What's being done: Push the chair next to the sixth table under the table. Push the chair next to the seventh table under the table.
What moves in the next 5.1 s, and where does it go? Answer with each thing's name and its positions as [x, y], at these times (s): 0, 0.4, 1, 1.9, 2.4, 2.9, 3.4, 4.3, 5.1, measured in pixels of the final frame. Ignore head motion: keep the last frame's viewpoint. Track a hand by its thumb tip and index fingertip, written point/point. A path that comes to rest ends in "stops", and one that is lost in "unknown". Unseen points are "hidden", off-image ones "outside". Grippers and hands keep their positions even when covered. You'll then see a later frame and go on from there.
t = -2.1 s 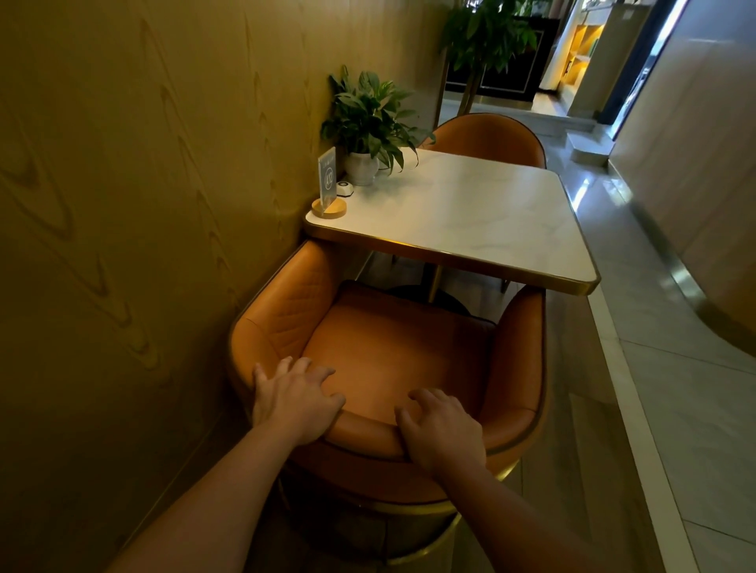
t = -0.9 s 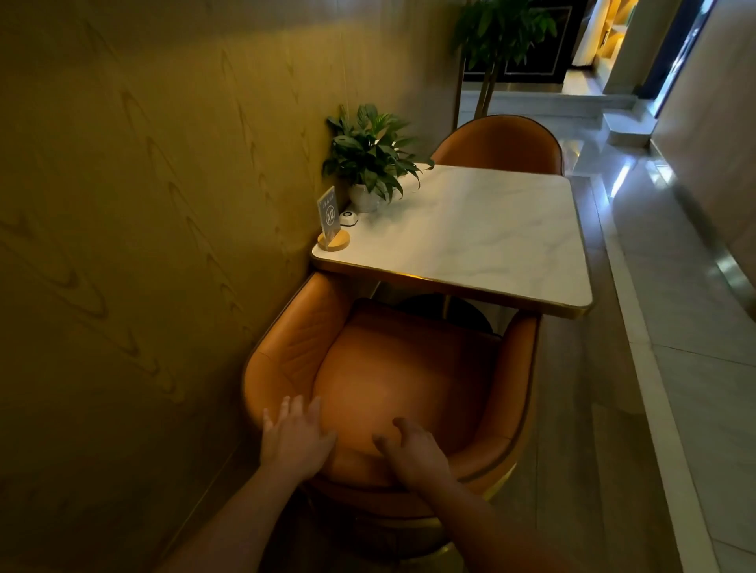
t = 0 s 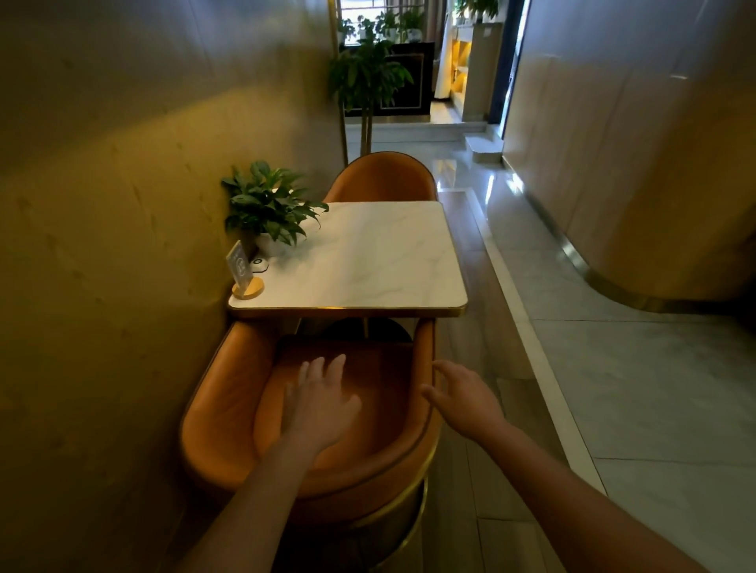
left hand: [355, 391]/[339, 348] [478, 343]/[457, 310] [547, 270]/[524, 245] [518, 191]/[503, 179] [498, 166]/[483, 159] [464, 146]/[451, 139] [452, 139]/[439, 134] [412, 137]/[401, 137] [412, 142]/[408, 144]
right hand: [420, 382]/[432, 356] [527, 342]/[530, 318] [581, 269]/[578, 253] [550, 181]/[547, 174] [523, 153]/[518, 149] [482, 135]/[478, 133] [464, 126]/[459, 127] [413, 129]/[409, 130] [392, 142]/[386, 146]

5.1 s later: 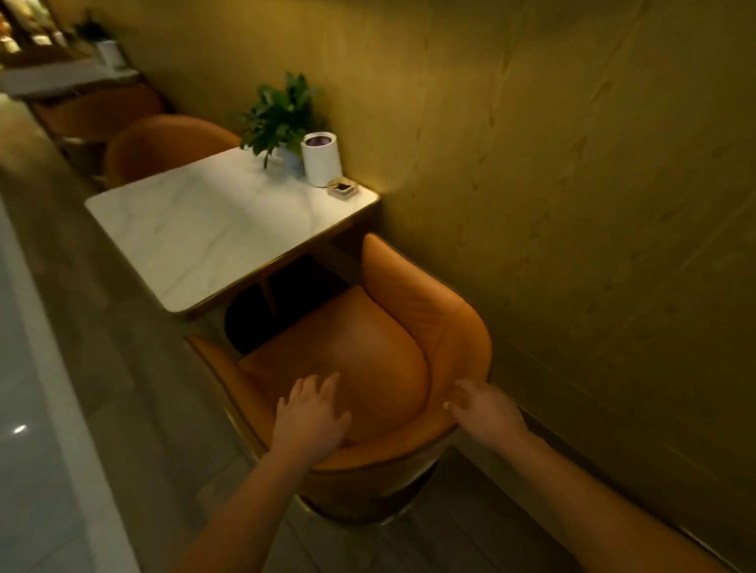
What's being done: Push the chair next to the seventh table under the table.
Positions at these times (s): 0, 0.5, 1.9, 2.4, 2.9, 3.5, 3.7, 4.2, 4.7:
orange leather armchair: [352, 378] [352, 378] [364, 359] [365, 349] [360, 343] [363, 333] [364, 331] [367, 332] [372, 330]
left hand: [351, 407]/[336, 369] [365, 443]/[346, 416] [387, 399]/[371, 386] [388, 382]/[372, 371] [390, 368]/[374, 364] [394, 359]/[377, 354] [395, 359]/[377, 353] [398, 363]/[376, 344] [390, 361]/[373, 347]
right hand: [445, 398]/[451, 384] [428, 398]/[435, 398] [435, 364]/[434, 356] [433, 348]/[433, 341] [429, 336]/[429, 327] [427, 330]/[425, 319] [428, 329]/[426, 324] [433, 323]/[433, 326] [431, 322]/[429, 322]

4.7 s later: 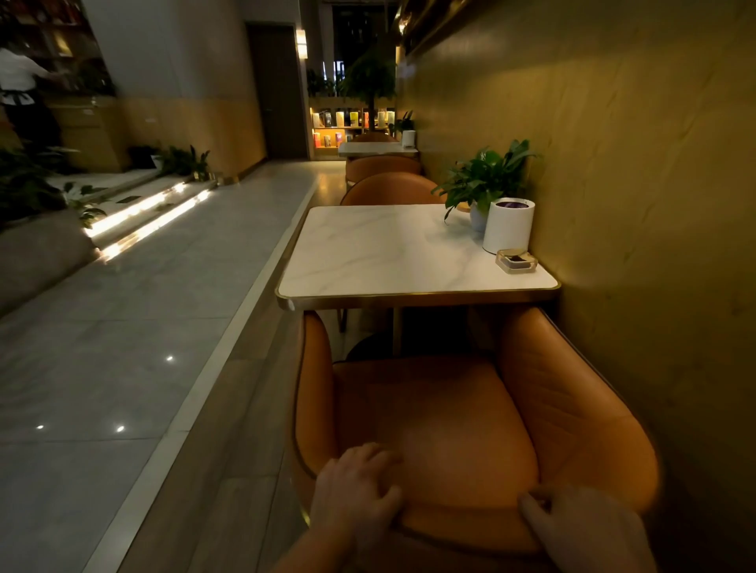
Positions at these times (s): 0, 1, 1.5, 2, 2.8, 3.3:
orange leather armchair: [451, 437] [451, 434] [448, 430] [456, 420] [457, 422] [452, 429]
left hand: [404, 481]/[404, 445] [396, 455]/[396, 433] [403, 451]/[389, 423] [428, 447]/[408, 419] [424, 445]/[404, 417] [418, 438]/[398, 411]
right hand: [509, 472]/[514, 475] [503, 456]/[511, 442] [500, 451]/[512, 440] [510, 444]/[517, 427] [503, 442]/[514, 420] [506, 447]/[518, 425]

